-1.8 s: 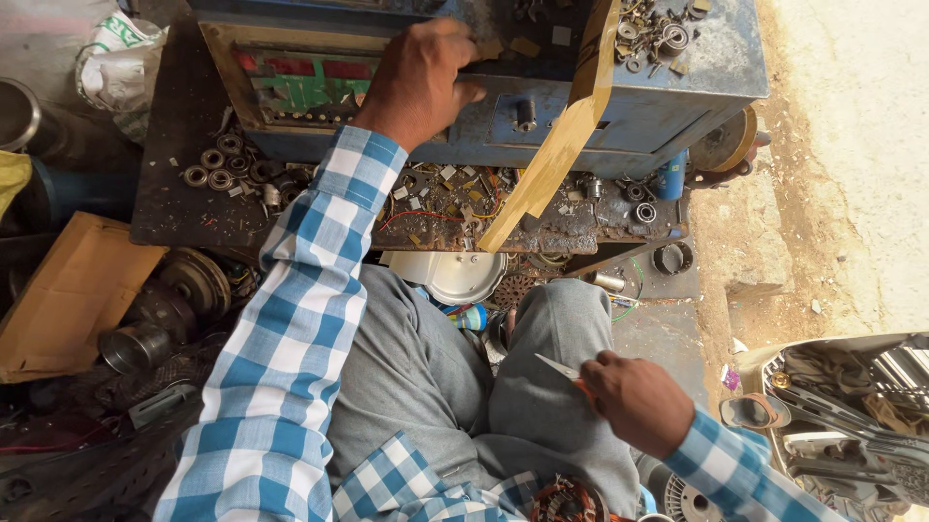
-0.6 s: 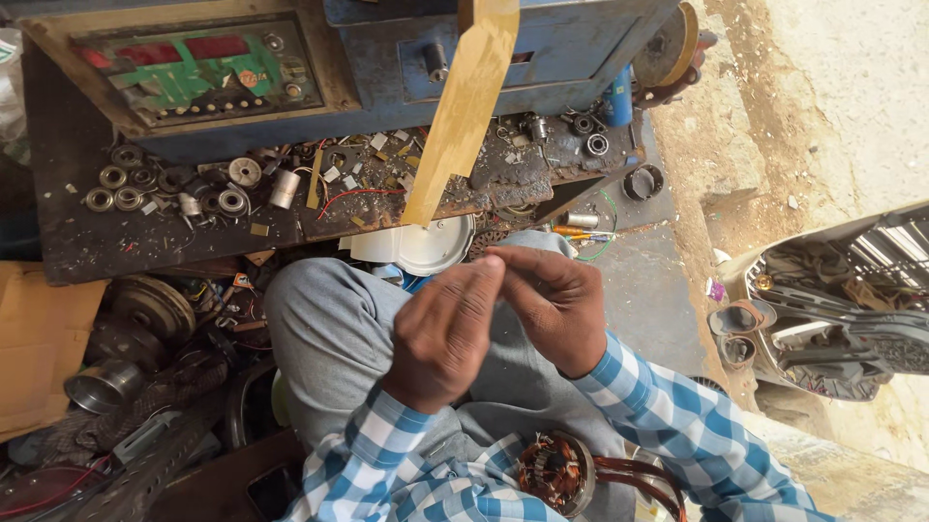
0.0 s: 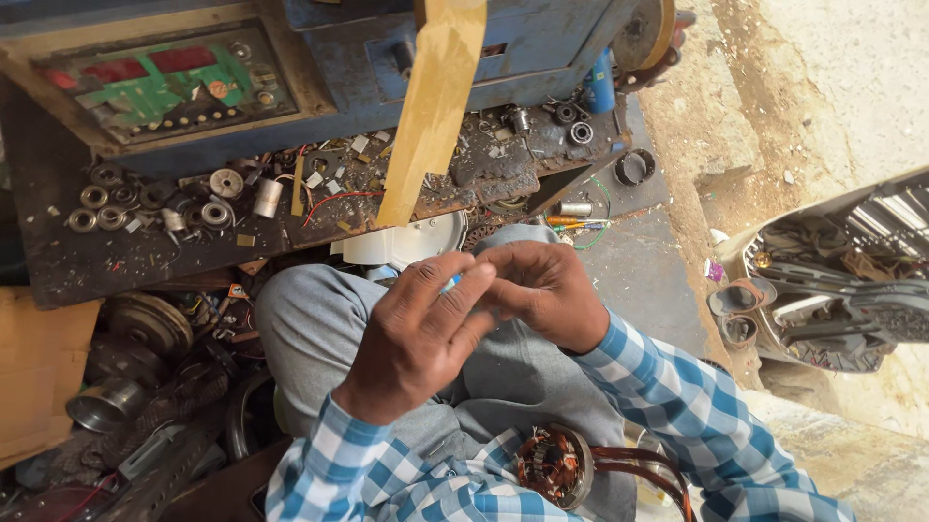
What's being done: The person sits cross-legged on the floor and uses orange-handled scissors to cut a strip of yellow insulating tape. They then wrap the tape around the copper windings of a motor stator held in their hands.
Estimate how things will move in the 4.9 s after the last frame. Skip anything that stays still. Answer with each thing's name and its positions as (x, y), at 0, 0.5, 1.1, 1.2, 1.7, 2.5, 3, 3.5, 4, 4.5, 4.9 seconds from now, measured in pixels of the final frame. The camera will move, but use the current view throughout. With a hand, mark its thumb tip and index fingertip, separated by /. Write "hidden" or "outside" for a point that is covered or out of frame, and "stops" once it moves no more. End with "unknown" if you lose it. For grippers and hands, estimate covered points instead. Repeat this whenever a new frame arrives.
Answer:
orange-handled scissors: hidden hidden hidden hidden hidden (548, 324) (520, 332) (508, 329) (505, 323) (528, 301) (544, 320)
small yellow insulation piece: hidden hidden (453, 274) (451, 274) (452, 280) (414, 260) (445, 265) (459, 268) (466, 274) (448, 276) hidden
left hand: (481, 316)/(482, 268) (469, 297)/(452, 263) (446, 293)/(440, 272) (446, 293)/(438, 273) (443, 294)/(437, 276) (395, 271)/(403, 255) (428, 274)/(436, 261) (440, 277)/(449, 262) (452, 282)/(460, 268) (425, 280)/(430, 266) outside
right hand: (483, 285)/(474, 278) (481, 290)/(462, 271) (473, 289)/(463, 270) (471, 290)/(461, 271) (466, 287)/(457, 278) (569, 343)/(528, 302) (548, 366)/(505, 317) (537, 374)/(487, 322) (533, 360)/(487, 316) (543, 333)/(520, 279) (564, 341)/(559, 326)

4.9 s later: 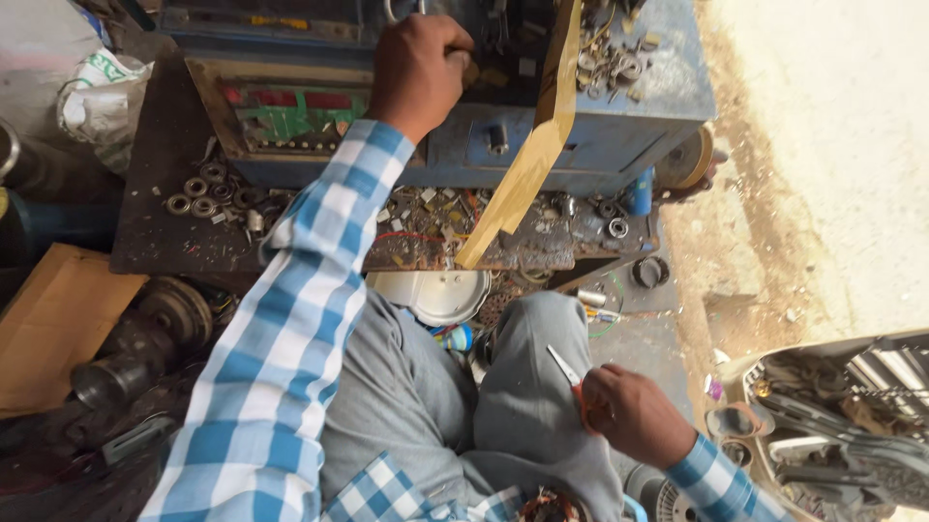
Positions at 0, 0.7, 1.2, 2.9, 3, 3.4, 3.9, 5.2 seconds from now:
orange-handled scissors: (578, 387) (561, 331) (576, 302) (528, 230) stops
long yellow insulating strip: (540, 145) (540, 145) (501, 186) hidden hidden hidden hidden hidden
small yellow insulation piece: hidden hidden hidden (453, 96) (454, 92) (454, 80) (474, 77) hidden
left hand: (468, 47)/(468, 40) (495, 248)/(453, 182) (417, 290)/(416, 258) (399, 204)/(387, 165) (457, 150)/(450, 106) (446, 94)/(439, 92) (479, 49)/(462, 59) (565, 372)/(585, 349)
right hand: (592, 412)/(591, 396) (572, 350)/(565, 320) (576, 320)/(564, 293) (541, 343)/(536, 303) (550, 387)/(546, 352) (624, 405)/(627, 378) (599, 404)/(602, 367) (585, 372)/(584, 353)

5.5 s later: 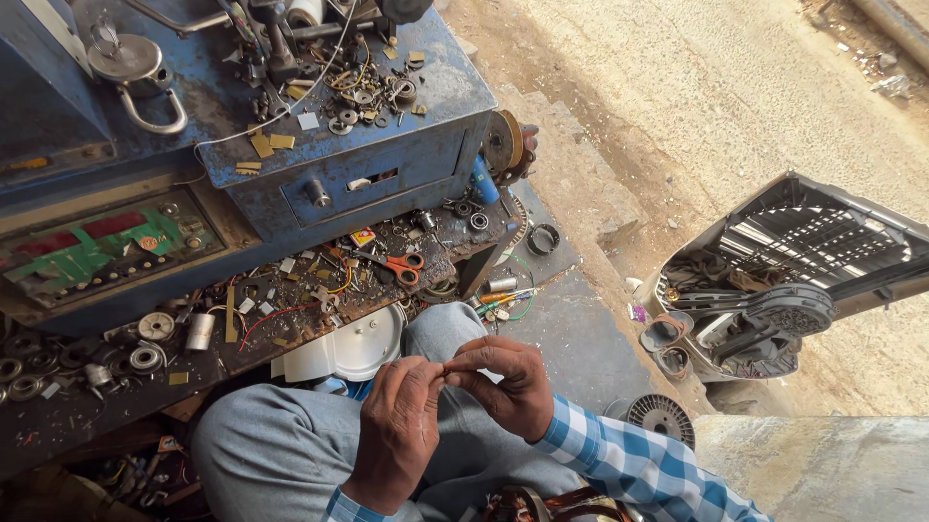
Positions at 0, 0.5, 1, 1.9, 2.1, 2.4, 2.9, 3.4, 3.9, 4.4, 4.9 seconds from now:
motor stator with copper windings: (515, 507) (515, 507) (512, 502) (457, 485) (452, 488) (448, 493) (447, 484) (448, 484) (445, 488) (484, 484) (474, 486)
small yellow insulation piece: (443, 373) (452, 375) (544, 356) (512, 456) hidden hidden hidden hidden hidden hidden hidden
left hand: (442, 381)/(434, 367) (452, 380)/(438, 373) outside/(510, 436) (476, 517)/(469, 428) (474, 517)/(466, 430) (477, 518)/(471, 432) (484, 502)/(477, 419) (485, 500)/(480, 419) (482, 503)/(476, 426) (506, 506)/(501, 421) (489, 511)/(482, 425)
right hand: (454, 380)/(452, 367) (459, 386)/(455, 364) (560, 355)/(560, 345) (523, 475)/(517, 461) (515, 481)/(506, 461) (509, 467)/(504, 447) (508, 460)/(508, 441) (509, 462)/(504, 442) (505, 472)/(497, 453) (519, 464)/(506, 440) (507, 480)/(496, 461)

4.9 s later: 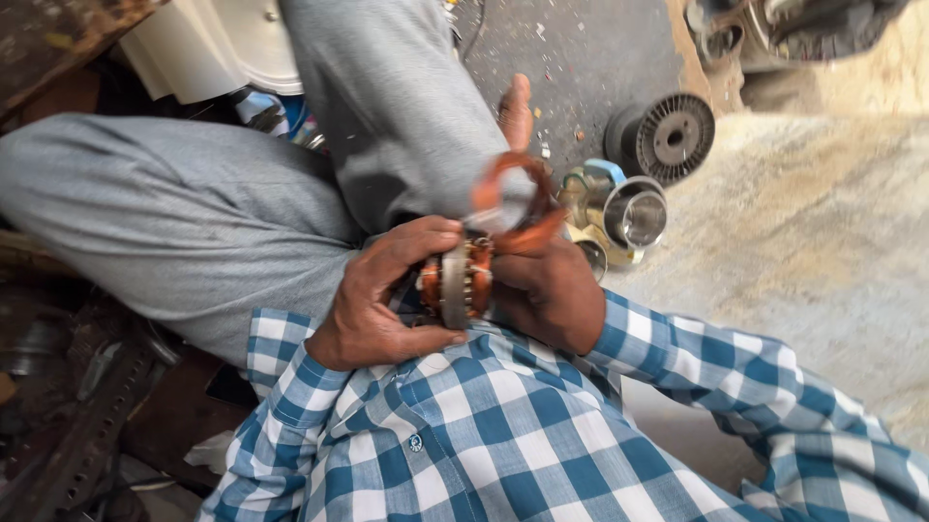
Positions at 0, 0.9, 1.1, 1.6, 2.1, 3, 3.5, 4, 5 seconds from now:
motor stator with copper windings: (456, 281) (500, 278) (492, 280) (496, 275) (507, 266) (496, 263) (489, 264) (503, 261) (487, 265)
left hand: (464, 345)/(454, 241) (436, 301)/(453, 284) (436, 298)/(425, 305) (439, 288)/(427, 301) (458, 290)/(443, 284) (450, 287)/(436, 285) (454, 292)/(444, 288) (446, 280)/(435, 286) (432, 285)/(425, 289)
right hand: (493, 297)/(479, 275) (510, 303)/(508, 269) (513, 294)/(507, 268) (517, 284)/(515, 256) (512, 282)/(510, 261) (512, 283)/(510, 246) (492, 291)/(490, 259) (534, 272)/(538, 259) (522, 270)/(512, 239)

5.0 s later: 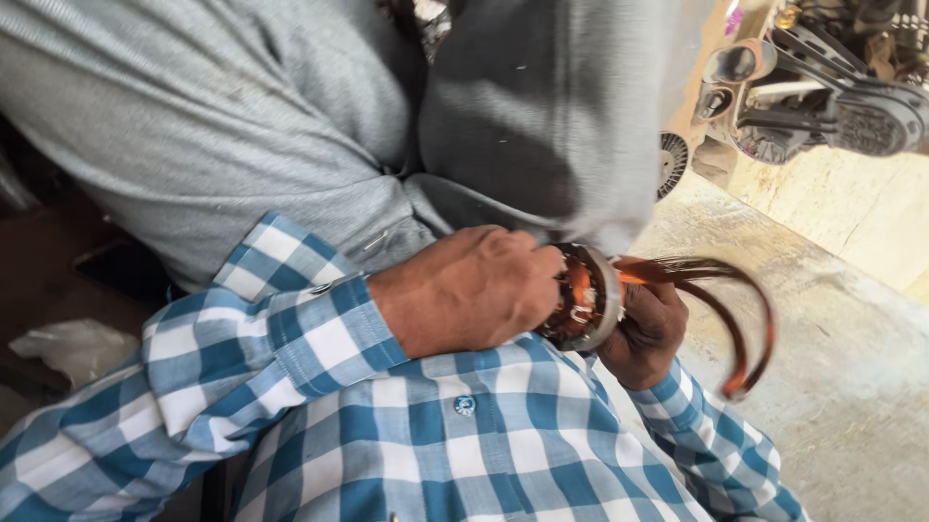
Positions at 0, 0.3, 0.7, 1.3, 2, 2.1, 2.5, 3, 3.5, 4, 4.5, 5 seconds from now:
motor stator with copper windings: (581, 297) (584, 311) (590, 316) (586, 306) (587, 298) (592, 299) (606, 346) (592, 322) (632, 327) (682, 333) (674, 330) (667, 327)
left hand: (535, 299)/(514, 296) (543, 300)/(527, 307) (530, 294)/(536, 305) (529, 288)/(534, 300) (568, 303)/(572, 298) (575, 318)/(579, 296) (589, 364)/(599, 342) (489, 335)/(526, 334) (661, 360)/(702, 257) (644, 317)/(686, 270) (695, 409)/(746, 376) (645, 351)/(646, 337)
right hand: (587, 307)/(600, 276) (603, 343)/(598, 323) (635, 363)/(635, 344) outside (605, 328)/(569, 302) (615, 311)/(569, 295) (616, 342)/(575, 282) (623, 306)/(570, 256) unknown

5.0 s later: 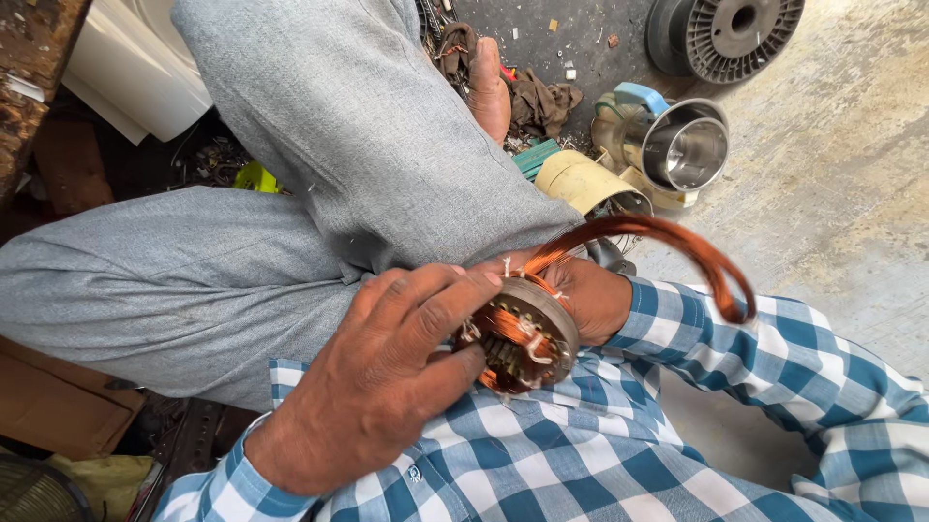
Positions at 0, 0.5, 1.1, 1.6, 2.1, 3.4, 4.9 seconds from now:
left hand: (478, 378)/(481, 360) (433, 423)/(429, 402) (465, 398)/(453, 372) (477, 377)/(482, 344) (473, 363)/(481, 338) (482, 361)/(480, 343) (474, 362)/(475, 335)

